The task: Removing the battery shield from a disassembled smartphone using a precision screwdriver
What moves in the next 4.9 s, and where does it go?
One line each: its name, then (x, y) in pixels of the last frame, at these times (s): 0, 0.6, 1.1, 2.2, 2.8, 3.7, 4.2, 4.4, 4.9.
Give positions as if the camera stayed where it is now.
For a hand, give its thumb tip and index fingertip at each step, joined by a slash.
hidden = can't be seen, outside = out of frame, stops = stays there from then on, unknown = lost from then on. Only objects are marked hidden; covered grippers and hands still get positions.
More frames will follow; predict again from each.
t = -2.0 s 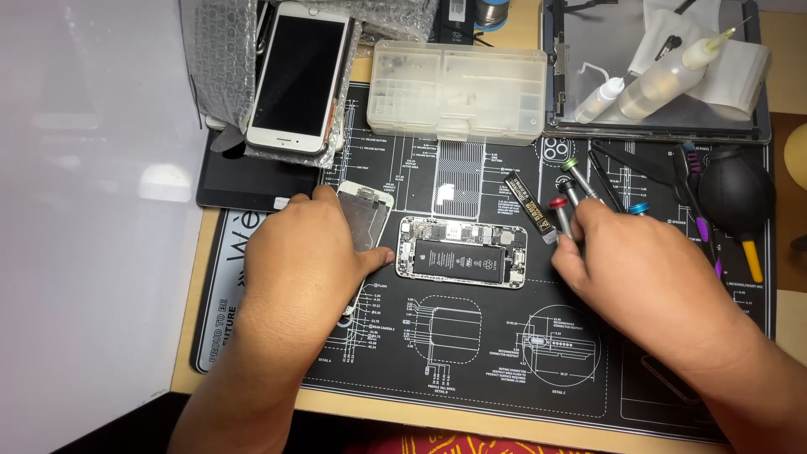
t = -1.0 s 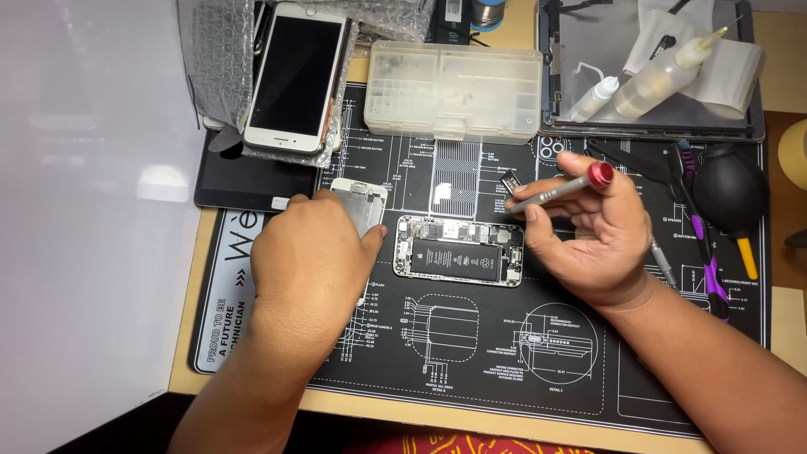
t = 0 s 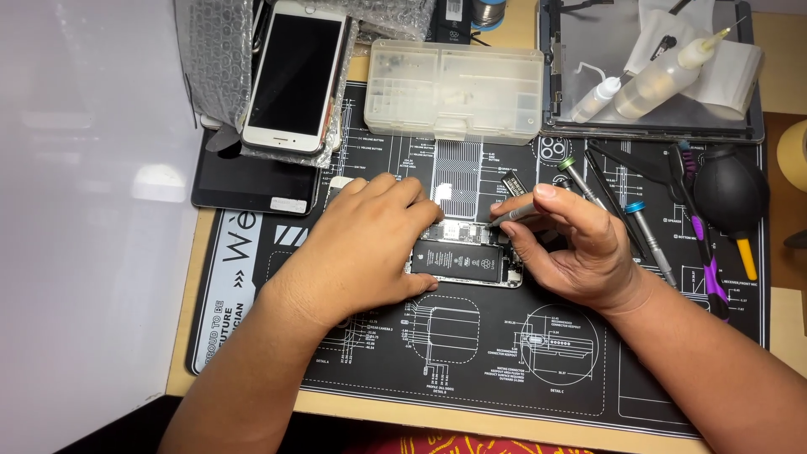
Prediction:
red-capped precision screwdriver: (518, 213) (509, 222) (500, 218) (510, 220) (513, 226) (522, 223) (536, 205) (523, 212) (534, 198)
left hand: (435, 288)/(432, 222) (433, 286)/(433, 222) (433, 287)/(433, 222) (442, 296)/(430, 230) (443, 309)/(440, 234) (461, 303)/(443, 236) (422, 204)/(418, 206) (409, 200)/(416, 194) (443, 220)/(437, 222)
right hand: (509, 230)/(543, 194) (498, 233)/(526, 213) (507, 230)/(507, 201) (509, 234)/(534, 199) (498, 239)/(528, 208) (515, 241)/(551, 197) (510, 208)/(518, 193) (500, 218)/(513, 207) (511, 195)/(521, 191)

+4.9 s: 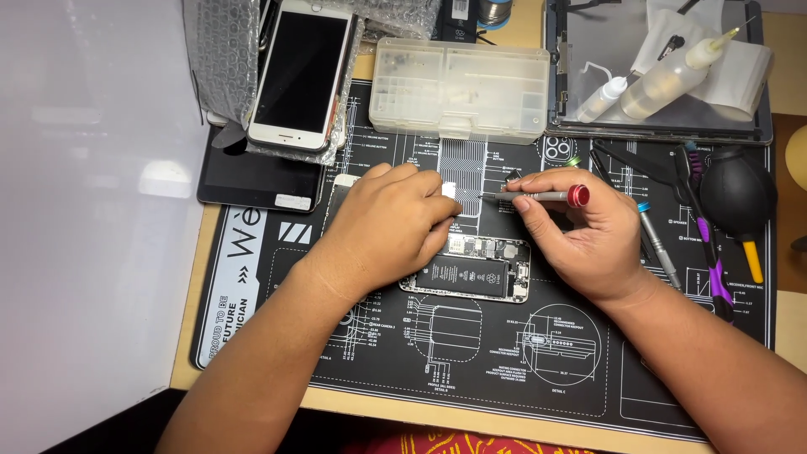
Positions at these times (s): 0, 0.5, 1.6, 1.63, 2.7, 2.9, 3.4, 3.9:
red-capped precision screwdriver: (540, 197) (535, 222) (585, 212) (589, 216) (525, 241) (524, 243) (514, 249) (511, 251)
flat black pry tool with gold lettering: (516, 180) (516, 180) (543, 209) (546, 209) (543, 202) stops
left hand: (448, 218)/(441, 220) (457, 220)/(452, 214) (463, 269)/(453, 232) (464, 284)/(456, 231) (454, 303)/(460, 232) stops
right hand: (516, 194)/(526, 189) (506, 205)/(500, 201) (559, 187)/(542, 186) (560, 189)/(547, 184) (505, 254)/(547, 225) (502, 256)/(545, 226) (509, 260)/(530, 240) (519, 258)/(530, 243)

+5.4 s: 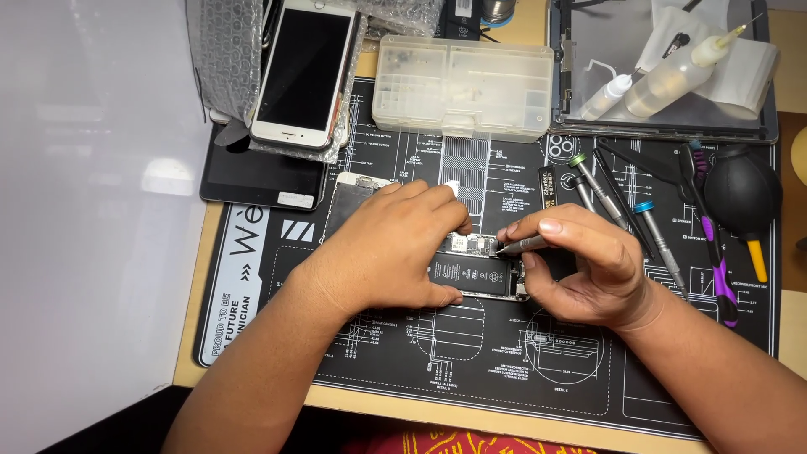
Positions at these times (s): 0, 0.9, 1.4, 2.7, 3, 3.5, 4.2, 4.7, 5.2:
red-capped precision screwdriver: (523, 245) (576, 190) (574, 184) (567, 192) (558, 194) (550, 211) (553, 211) (543, 227) (552, 224)
left hand: (459, 304)/(461, 233) (458, 304)/(462, 231) (482, 310)/(465, 228) (513, 255)/(495, 170) (514, 252)/(495, 170) (513, 246)/(491, 180) (515, 250)/(500, 174) (482, 241)/(464, 202) (466, 240)/(455, 207)
right hand: (526, 252)/(548, 227) (545, 203)/(634, 132) (550, 185)/(568, 178) (544, 187)/(560, 183) (534, 191)/(551, 184) (521, 200)/(519, 202) (525, 202)/(512, 192) (520, 217)/(520, 214) (524, 215)/(523, 214)

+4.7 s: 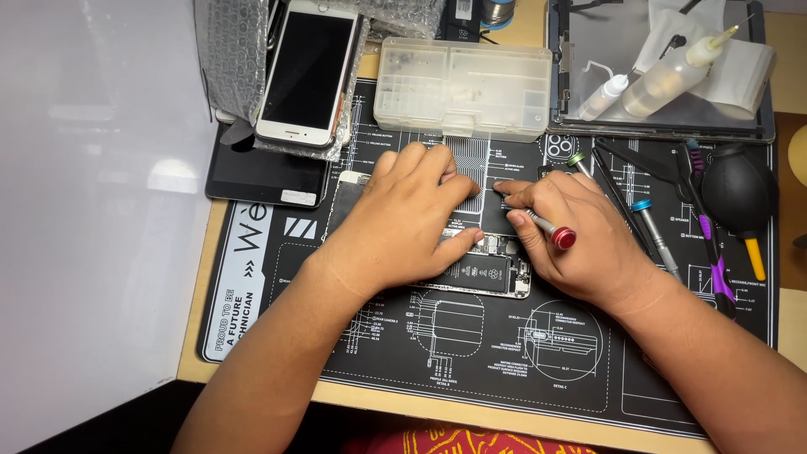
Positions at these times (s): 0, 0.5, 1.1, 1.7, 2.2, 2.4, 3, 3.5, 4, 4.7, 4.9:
red-capped precision screwdriver: (541, 223) (550, 220) (602, 234) (597, 237) (565, 246) (553, 247) (536, 252) (522, 259) (515, 255) (510, 242) (509, 242)
left hand: (481, 237)/(463, 198) (466, 236)/(454, 204) (487, 260)/(475, 237) (505, 246)/(497, 227) (479, 210)/(469, 216) (465, 189)/(459, 195) (490, 202)/(468, 206) (494, 203)/(474, 207) (488, 195)/(468, 200) (484, 190)/(465, 196) (478, 182)/(459, 188)
right hand: (518, 213)/(518, 210) (522, 211)/(522, 210) (578, 215)/(562, 229) (569, 217)/(550, 231) (546, 221)/(537, 240) (535, 228)/(528, 244) (516, 236)/(522, 240) (501, 248)/(514, 245) (496, 256)/(506, 240) stops

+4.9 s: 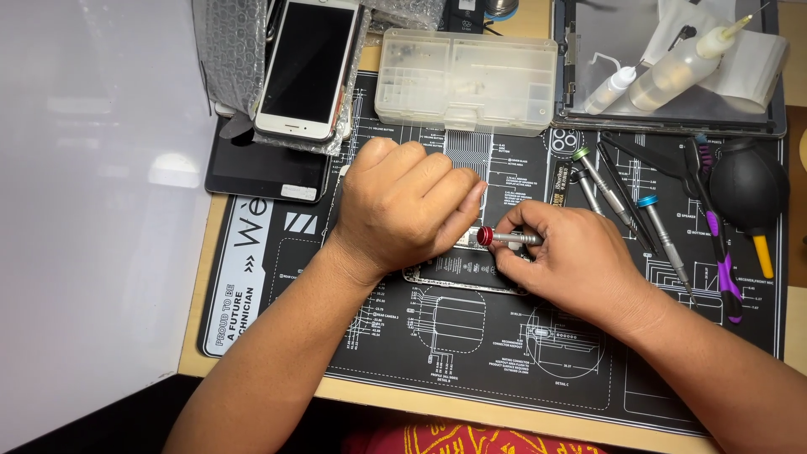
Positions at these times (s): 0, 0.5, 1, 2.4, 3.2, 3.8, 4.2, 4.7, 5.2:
red-capped precision screwdriver: (512, 238) (515, 243) (517, 243) (531, 209) (505, 260) (504, 240) (504, 246) (613, 186) (597, 241)
opened phone body with battery: (467, 260) (467, 260) (467, 260) (468, 259) (465, 259) (465, 258) (467, 258) (470, 259) (481, 270)
left hand: (480, 178)/(461, 184) (470, 171)/(457, 179) (474, 178)/(459, 185) (474, 272)/(440, 231) (465, 297)/(446, 226) (465, 296)/(452, 223) (465, 296)/(454, 222) (469, 294)/(450, 226) (470, 307)/(464, 230)
right hand: (501, 252)/(505, 236) (503, 258)/(509, 247) (511, 254)/(509, 241) (535, 216)/(512, 200) (512, 264)/(502, 250) (501, 248)/(500, 249) (509, 260)/(506, 249) (612, 197)/(591, 197) (578, 250)/(579, 225)

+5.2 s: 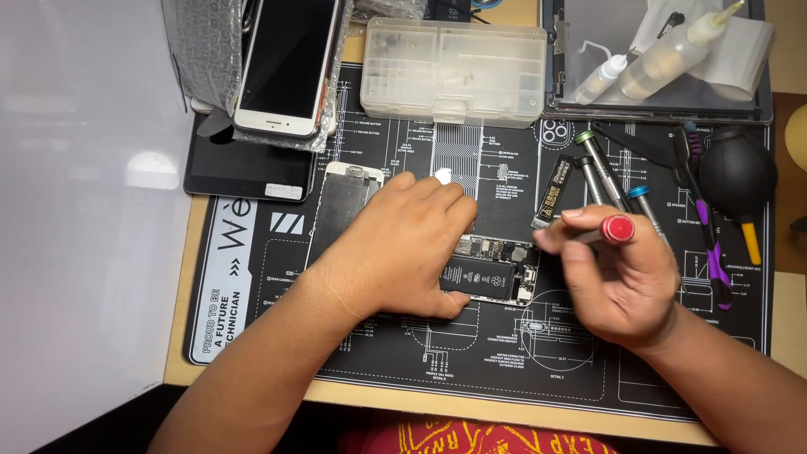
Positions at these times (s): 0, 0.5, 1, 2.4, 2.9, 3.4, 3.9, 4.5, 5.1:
red-capped precision screwdriver: (590, 236) (532, 255) (525, 255) (623, 233) (612, 235) (567, 252) (554, 236) (547, 229) (530, 232)
left hand: (464, 305)/(455, 227) (461, 302)/(473, 233) (459, 299)/(466, 242) (453, 305)/(455, 237) (465, 306)/(455, 240) (499, 244)/(472, 233) (500, 232)/(468, 227) (500, 231)/(468, 227) (494, 238)/(469, 233)
right hand: (572, 245)/(573, 220) (525, 263)/(516, 254) (539, 262)/(527, 248) (600, 229)/(596, 212) (580, 247)/(668, 225) (544, 261)/(597, 236) (536, 253)/(580, 219) (532, 243)/(578, 205) (523, 239)/(545, 222)

